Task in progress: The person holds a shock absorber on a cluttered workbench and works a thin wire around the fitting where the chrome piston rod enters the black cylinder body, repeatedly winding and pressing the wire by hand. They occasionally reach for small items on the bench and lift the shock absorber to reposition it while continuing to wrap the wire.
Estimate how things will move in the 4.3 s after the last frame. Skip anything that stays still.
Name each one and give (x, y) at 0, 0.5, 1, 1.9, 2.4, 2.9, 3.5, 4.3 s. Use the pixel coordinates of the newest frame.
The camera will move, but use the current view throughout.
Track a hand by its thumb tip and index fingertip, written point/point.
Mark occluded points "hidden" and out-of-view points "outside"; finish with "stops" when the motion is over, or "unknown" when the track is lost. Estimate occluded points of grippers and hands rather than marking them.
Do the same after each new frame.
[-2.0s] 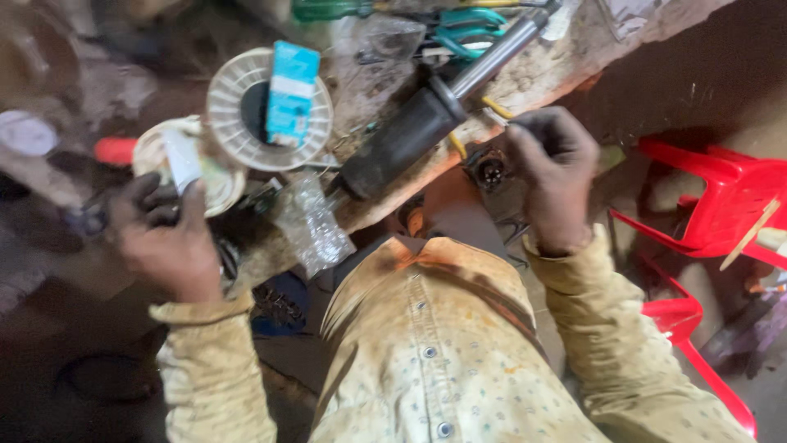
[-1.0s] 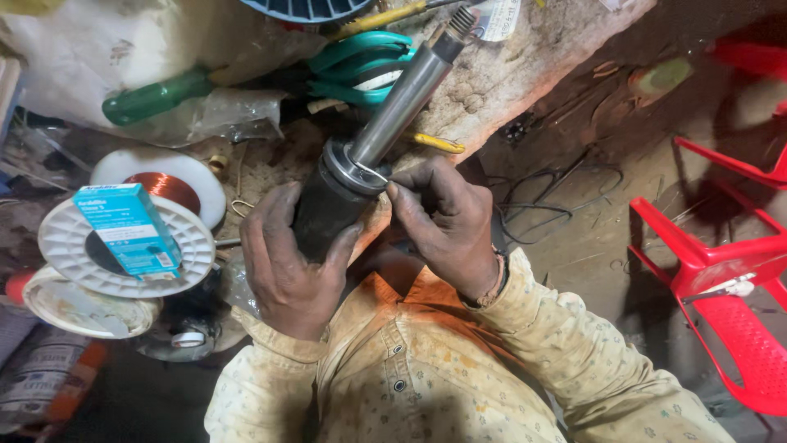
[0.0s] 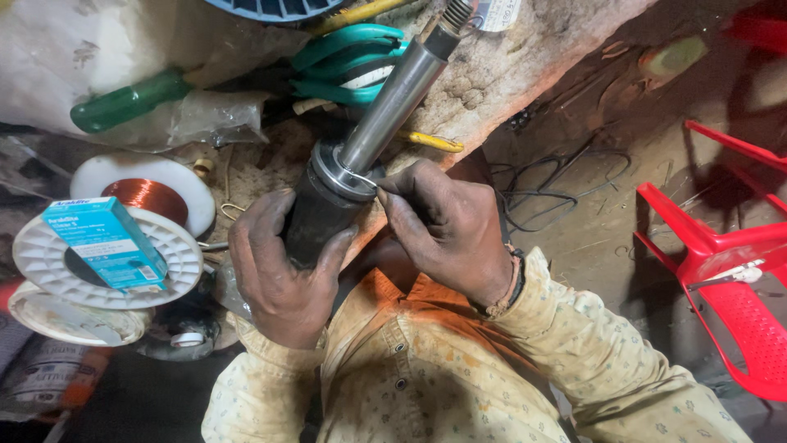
thin white wire: (363, 180) (364, 173) (375, 174) (365, 173) (390, 170) (368, 174) (370, 175) (363, 173)
right hand: (392, 198)/(396, 191) (383, 228)/(386, 182) (402, 212)/(399, 180) (390, 215)/(389, 177) (417, 198)/(419, 175) (394, 204)/(393, 178) (399, 204)/(397, 183) (386, 207)/(386, 185)

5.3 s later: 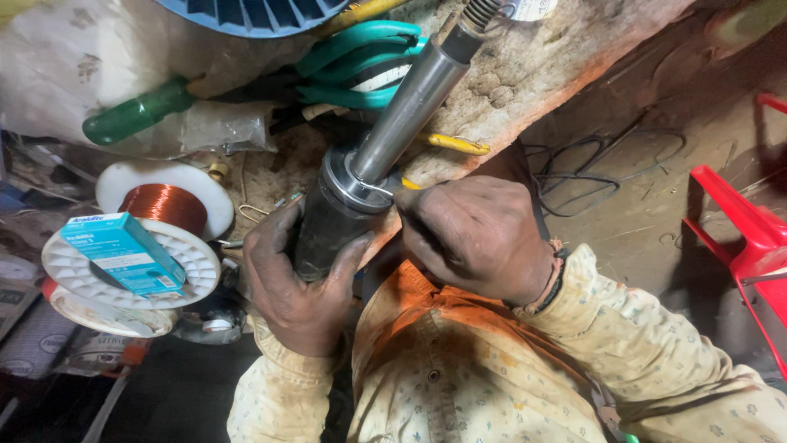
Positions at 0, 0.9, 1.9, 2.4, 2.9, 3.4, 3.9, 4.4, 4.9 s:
thin white wire: (379, 190) (531, 149) (393, 188) (380, 188) (375, 187) stops
right hand: (406, 222)/(405, 205) (552, 167)/(572, 155) (423, 207)/(429, 197) (405, 213)/(408, 198) (392, 216)/(400, 204) (410, 221)/(398, 201) (401, 225)/(397, 208) (392, 221)/(411, 220) (390, 226)/(407, 224)

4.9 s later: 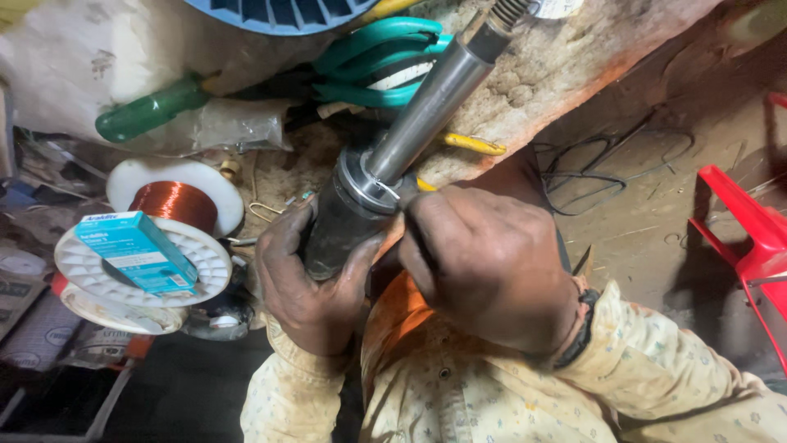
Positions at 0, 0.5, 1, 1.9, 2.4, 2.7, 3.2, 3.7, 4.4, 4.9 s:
thin white wire: (389, 190) (400, 194) (677, 147) outside outside outside outside outside outside outside
white card strip: (123, 317) (123, 317) (123, 317) (107, 327) (138, 420) outside outside outside outside outside
left hand: (377, 235)/(307, 210) (376, 236)/(304, 207) (371, 255)/(290, 216) (106, 389)/(66, 404) outside outside outside outside outside outside
right hand: (408, 228)/(426, 228) (422, 233)/(434, 218) (731, 260)/(729, 216) outside outside outside outside outside outside outside

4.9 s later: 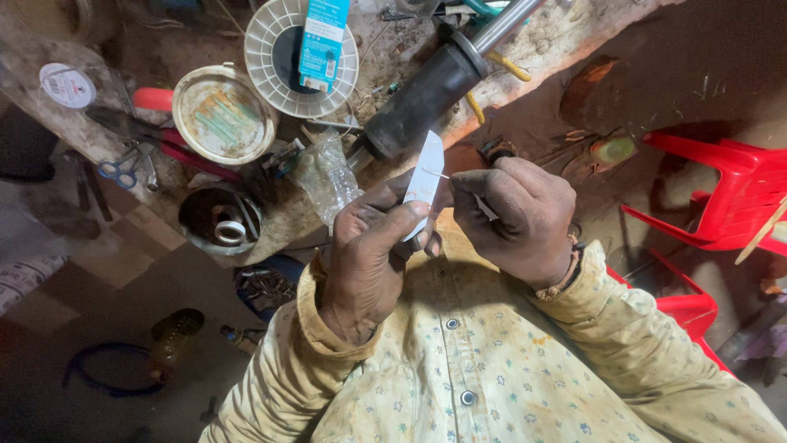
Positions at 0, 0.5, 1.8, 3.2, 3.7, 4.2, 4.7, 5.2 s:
thin white wire: (440, 175) (439, 173) (452, 144) (494, 50) (495, 48) (497, 45) stops
white card strip: (425, 176) (425, 184) (413, 187) (242, 92) stops
left hand: (417, 205)/(433, 177) (422, 213)/(433, 176) (409, 219)/(415, 164) (458, 106)/(435, 57) (460, 99)/(435, 35) (461, 96)/(435, 36) (464, 92)/(434, 35) (467, 90)/(436, 37)
right hand: (464, 192)/(464, 183) (459, 194)/(458, 184) (465, 170)/(469, 152) (505, 57)/(507, 53) (507, 55)/(508, 49) (509, 52)/(512, 48) (514, 57)/(518, 55) (517, 56)/(519, 48)

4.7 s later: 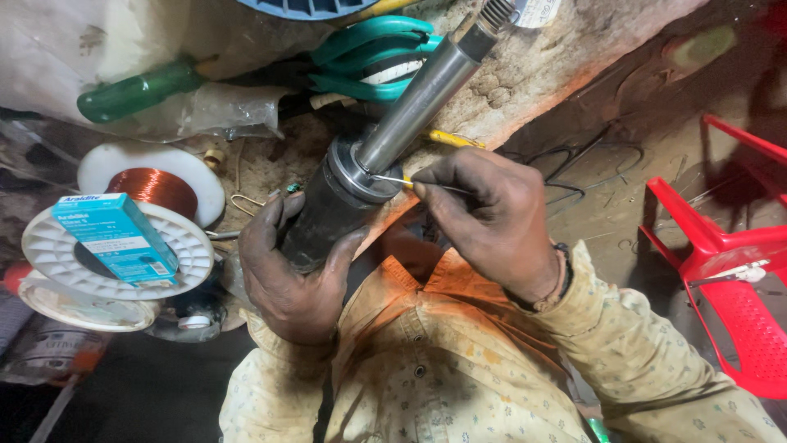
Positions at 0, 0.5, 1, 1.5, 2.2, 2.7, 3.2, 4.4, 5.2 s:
thin white wire: (400, 181) (392, 183) (395, 181) (399, 180) (379, 178) (402, 187) (393, 182) outside outside
left hand: (366, 227)/(278, 202) (366, 229)/(281, 202) (366, 230)/(278, 203) (366, 229)/(279, 203) (364, 232)/(281, 204) (364, 229)/(280, 205) (366, 228)/(279, 204) (381, 232)/(267, 178) (381, 228)/(262, 171)
right hand: (422, 188)/(428, 183) (423, 194)/(424, 182) (430, 190)/(431, 182) (441, 197)/(440, 184) (403, 199)/(425, 199) (438, 199)/(448, 196) (423, 198)/(436, 199) (583, 62)/outside (615, 8)/outside

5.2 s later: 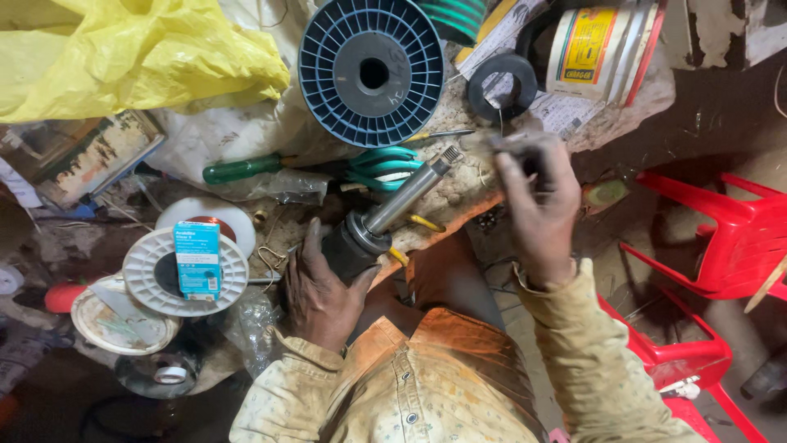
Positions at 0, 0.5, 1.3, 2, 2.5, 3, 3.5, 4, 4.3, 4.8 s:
small folded scrap: (492, 145) (476, 200) (399, 226) (406, 231) (377, 233) (368, 233) (362, 227) (352, 222) (348, 218) (428, 216)
left hand: (376, 270)/(313, 219) (375, 256)/(328, 215) (366, 267)/(317, 218) (376, 261)/(316, 216) (365, 270)/(312, 218) (365, 264)/(315, 218) (354, 256)/(313, 219) (327, 251)/(309, 219) (328, 246)/(309, 220) (371, 255)/(313, 217)
right hand: (498, 159)/(505, 150) (492, 209)/(481, 191) (407, 243)/(395, 220) (412, 239)/(403, 222) (383, 237)/(388, 227) (380, 232)/(382, 224) (376, 234)/(383, 231) (364, 229)/(379, 227) (359, 222)/(374, 221) (428, 213)/(443, 214)

